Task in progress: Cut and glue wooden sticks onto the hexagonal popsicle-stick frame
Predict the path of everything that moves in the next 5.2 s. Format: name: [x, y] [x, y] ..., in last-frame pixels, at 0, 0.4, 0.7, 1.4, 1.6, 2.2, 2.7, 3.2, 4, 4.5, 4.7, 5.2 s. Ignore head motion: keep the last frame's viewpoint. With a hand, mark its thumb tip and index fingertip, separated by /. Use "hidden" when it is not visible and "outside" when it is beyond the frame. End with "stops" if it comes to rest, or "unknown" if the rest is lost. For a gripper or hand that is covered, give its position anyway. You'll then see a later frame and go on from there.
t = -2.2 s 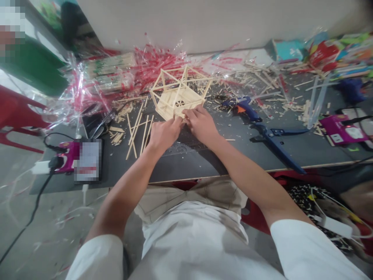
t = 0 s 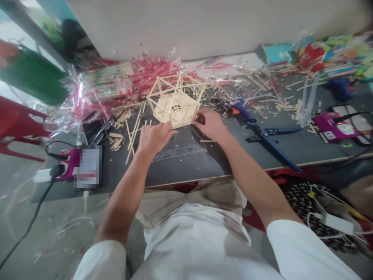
hexagonal wooden stick frame: [176, 101] [177, 100] [177, 101] [181, 101] [181, 101] [186, 103] [185, 104] [185, 103] [186, 103] [180, 102] [177, 102] [178, 99]
left hand: [173, 130]/[167, 127] [166, 127]/[164, 124] [166, 126]/[165, 123] [162, 125]/[163, 119] [168, 123]/[169, 121] [171, 125]/[176, 123] [171, 125]/[176, 123] [171, 125]/[175, 124] [169, 124]/[175, 123] [165, 123]/[170, 122] [164, 123]/[168, 122] [161, 122]/[163, 119]
right hand: [193, 123]/[193, 118] [194, 124]/[194, 120] [194, 123]/[196, 119] [201, 106]/[201, 113] [201, 104]/[200, 111] [190, 123]/[186, 119] [191, 122]/[186, 121] [191, 122]/[186, 123] [189, 123]/[186, 124] [221, 98]/[214, 98] [212, 101]/[205, 104] [204, 110]/[200, 109]

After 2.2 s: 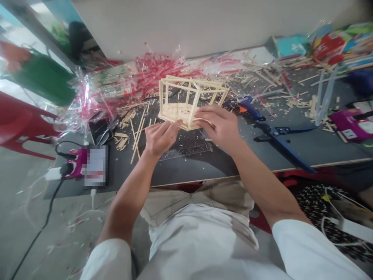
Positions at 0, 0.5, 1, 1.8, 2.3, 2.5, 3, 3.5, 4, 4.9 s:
hexagonal wooden stick frame: [191, 103] [191, 103] [191, 102] [192, 102] [185, 101] [182, 101] [184, 98] stops
left hand: [176, 125]/[182, 123] [176, 125]/[181, 123] [176, 125]/[180, 123] [175, 124]/[180, 123] [171, 123]/[176, 122] [170, 123]/[173, 122] [166, 122]/[168, 119] [167, 122]/[171, 121] [168, 122]/[172, 121] [167, 122]/[165, 121]
right hand: [196, 122]/[192, 119] [197, 121]/[191, 120] [197, 122]/[192, 122] [195, 122]/[192, 124] [229, 96]/[221, 96] [219, 99]/[211, 102] [211, 109]/[206, 108] [211, 112]/[211, 111] [214, 104]/[210, 111] [218, 99]/[220, 103]

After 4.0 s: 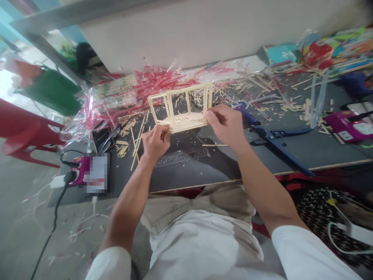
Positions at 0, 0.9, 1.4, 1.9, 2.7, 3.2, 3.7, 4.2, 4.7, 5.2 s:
hexagonal wooden stick frame: [181, 108] [182, 108] [187, 110] [186, 110] [175, 113] stops
left hand: [166, 130]/[169, 129] [165, 130]/[163, 128] [158, 127]/[152, 115] [175, 130]/[174, 122] [174, 133]/[169, 121] [171, 134]/[169, 121] [170, 135]/[166, 122] [172, 134]/[166, 122] stops
right hand: [207, 112]/[205, 119] [212, 107]/[215, 110] [208, 111]/[206, 114] [206, 113]/[203, 119] [200, 117]/[193, 112] [223, 99]/[225, 98] [217, 105]/[220, 104] [210, 113]/[214, 113] [199, 174]/[193, 168] [182, 162]/[180, 154]

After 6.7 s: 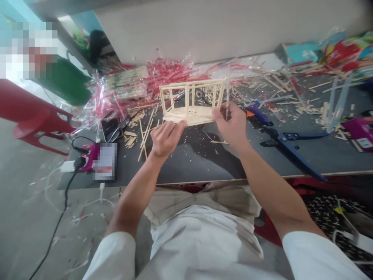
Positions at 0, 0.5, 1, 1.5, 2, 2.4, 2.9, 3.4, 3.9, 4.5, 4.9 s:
hexagonal wooden stick frame: [192, 103] [195, 102] [196, 102] [187, 105] [185, 104] stops
clear plastic ruler: [227, 93] [234, 89] [235, 88] [224, 93] [213, 105] [215, 103] [213, 107] [210, 109] [206, 108] [204, 110] [202, 113]
left hand: [186, 125]/[184, 124] [187, 125]/[189, 120] [188, 125]/[190, 121] [191, 126]/[195, 124] [195, 128]/[193, 128] [187, 114]/[192, 113] [191, 118]/[194, 119] [192, 118]/[193, 120] [192, 117]/[192, 119] [192, 119]/[193, 118] [190, 115]/[191, 116]
right hand: [211, 110]/[219, 116] [216, 107]/[218, 112] [218, 107]/[218, 111] [210, 107]/[214, 111] [196, 132]/[206, 120] [196, 128]/[205, 119] [196, 126]/[205, 118] [195, 127]/[205, 119] [195, 127]/[204, 120] stops

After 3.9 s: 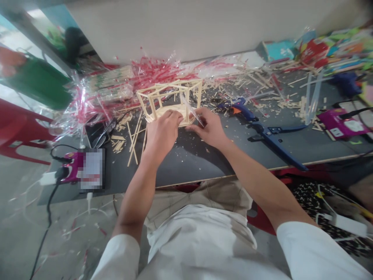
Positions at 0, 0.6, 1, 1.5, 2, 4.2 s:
clear plastic ruler: [191, 109] [189, 111] [187, 114] [182, 127] [227, 87] [187, 125]
left hand: [180, 118]/[180, 119] [180, 120]/[181, 119] [178, 116]/[179, 117] [183, 111]/[176, 111] [175, 110]/[166, 116] [166, 101]/[168, 104]
right hand: [184, 128]/[192, 120] [185, 128]/[192, 120] [183, 128]/[190, 120] [177, 136]/[182, 127] [203, 107]/[207, 107] [197, 127]/[193, 119]

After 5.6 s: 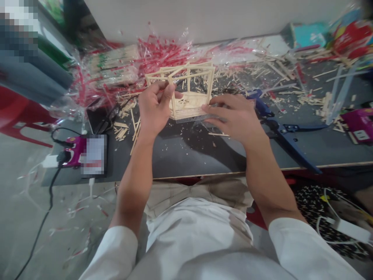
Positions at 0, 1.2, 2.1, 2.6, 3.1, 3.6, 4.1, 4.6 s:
clear plastic ruler: [194, 118] [194, 118] [193, 118] [193, 119] [193, 119] [211, 135] [203, 145] [205, 146]
right hand: [205, 120]/[203, 111] [206, 119]/[201, 112] [205, 116]/[203, 116] [204, 119]/[202, 116] [203, 118]/[201, 116] [217, 140]/[215, 135] [201, 152]/[201, 144] [231, 134]/[231, 137]

